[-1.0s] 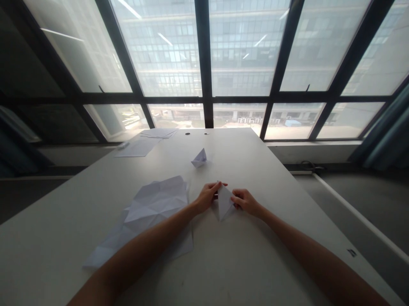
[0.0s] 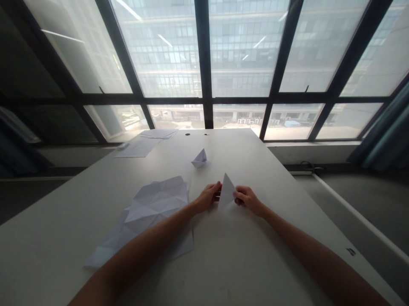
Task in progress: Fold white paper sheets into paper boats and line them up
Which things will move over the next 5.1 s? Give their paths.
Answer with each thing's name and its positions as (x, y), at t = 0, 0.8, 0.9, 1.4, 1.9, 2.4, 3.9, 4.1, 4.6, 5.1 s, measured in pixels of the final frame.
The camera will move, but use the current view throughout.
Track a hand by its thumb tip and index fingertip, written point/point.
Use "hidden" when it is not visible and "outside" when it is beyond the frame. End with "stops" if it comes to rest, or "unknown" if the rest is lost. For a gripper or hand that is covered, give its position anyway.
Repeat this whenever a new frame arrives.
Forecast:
left hand: (221, 182)/(228, 190) (227, 188)/(231, 190) (228, 189)/(231, 190) (229, 193)/(232, 190) (221, 183)/(224, 180) (230, 193)/(228, 189) (231, 195)/(227, 199) (231, 195)/(227, 200) (230, 193)/(227, 200) (226, 185)/(223, 198)
right hand: (233, 193)/(237, 199) (233, 189)/(235, 195) (233, 189)/(234, 190) (230, 194)/(235, 195) (240, 185)/(235, 183) (233, 190)/(233, 180) (231, 193)/(234, 197) (231, 193)/(235, 198) (230, 193)/(234, 198) (234, 188)/(236, 197)

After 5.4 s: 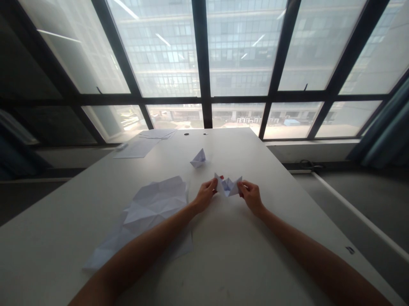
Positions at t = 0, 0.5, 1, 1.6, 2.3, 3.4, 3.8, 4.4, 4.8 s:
white folded paper boat: (228, 186) (225, 178) (221, 189) (222, 193) (222, 191) (223, 187) (223, 188) (225, 193) (224, 191)
left hand: (217, 178)/(223, 180) (212, 178)/(215, 171) (226, 189)/(224, 182) (223, 185)/(225, 187) (227, 191)/(227, 188) (222, 186)/(225, 188) (218, 181)/(223, 183) (227, 190)/(227, 188) (228, 192)/(227, 188)
right hand: (238, 183)/(239, 191) (241, 181)/(241, 184) (228, 195)/(232, 201) (227, 197)/(233, 203) (225, 201)/(232, 206) (227, 200)/(228, 203) (227, 202)/(229, 205) (227, 194)/(235, 203) (225, 199)/(233, 205)

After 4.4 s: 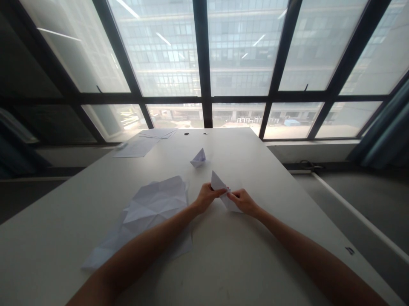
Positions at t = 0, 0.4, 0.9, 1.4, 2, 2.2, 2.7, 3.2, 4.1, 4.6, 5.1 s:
white folded paper boat: (224, 193) (223, 191) (222, 188) (223, 185) (225, 192) (228, 196) (227, 196) (228, 193) (219, 164) (217, 162) (215, 159)
creased white paper sheet: (155, 213) (155, 213) (155, 213) (155, 213) (155, 213) (155, 213) (155, 213) (155, 213) (155, 213) (155, 213) (159, 221)
left hand: (227, 190)/(227, 187) (227, 192)/(227, 188) (226, 190)/(225, 186) (217, 179)/(218, 176) (225, 191)/(226, 190) (228, 193)/(229, 194) (224, 193)/(229, 190) (224, 191)/(227, 192) (211, 181)/(212, 176) (183, 190)/(187, 188) (175, 208)/(180, 198)
right hand: (227, 193)/(235, 203) (225, 199)/(232, 204) (227, 203)/(227, 204) (228, 197)/(229, 202) (230, 193)/(230, 196) (232, 192)/(230, 194) (231, 192)/(232, 188) (233, 191)/(233, 186) (223, 166)/(226, 165) unknown

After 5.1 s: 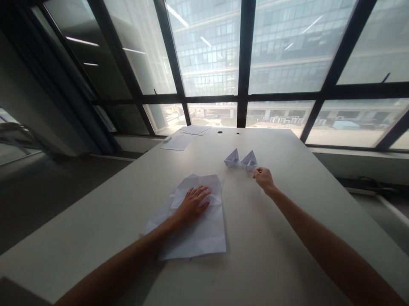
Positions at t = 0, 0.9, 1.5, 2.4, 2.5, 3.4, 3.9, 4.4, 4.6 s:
creased white paper sheet: (197, 212) (229, 212) (264, 215) (268, 212) (268, 211) (267, 217) stops
left hand: (207, 202)/(211, 193) (198, 193)/(201, 189) (248, 219)/(252, 192) (253, 214)/(256, 194) (252, 215)/(257, 193) (253, 219)/(259, 202) (253, 215)/(257, 200) (252, 211)/(253, 191) (252, 212)/(253, 191)
right hand: (248, 175)/(248, 178) (249, 199)/(249, 196) (283, 210)/(281, 205) (282, 215)/(279, 203) (281, 216)/(279, 202) (267, 214)/(263, 197) (266, 201)/(266, 188) stops

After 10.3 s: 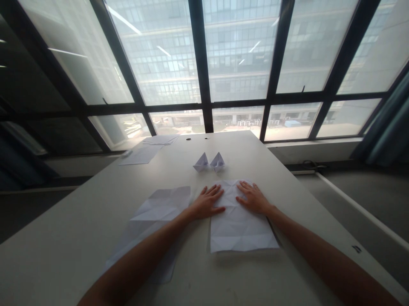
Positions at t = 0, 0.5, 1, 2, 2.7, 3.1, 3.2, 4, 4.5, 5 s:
creased white paper sheet: (238, 213) (238, 212) (232, 202) (228, 195) (228, 202) (228, 202) (228, 202) (228, 201) (233, 202) (236, 203)
right hand: (238, 198)/(237, 185) (238, 196)/(237, 182) (240, 201)/(236, 192) (242, 191)/(245, 178) (228, 205)/(228, 190) unknown

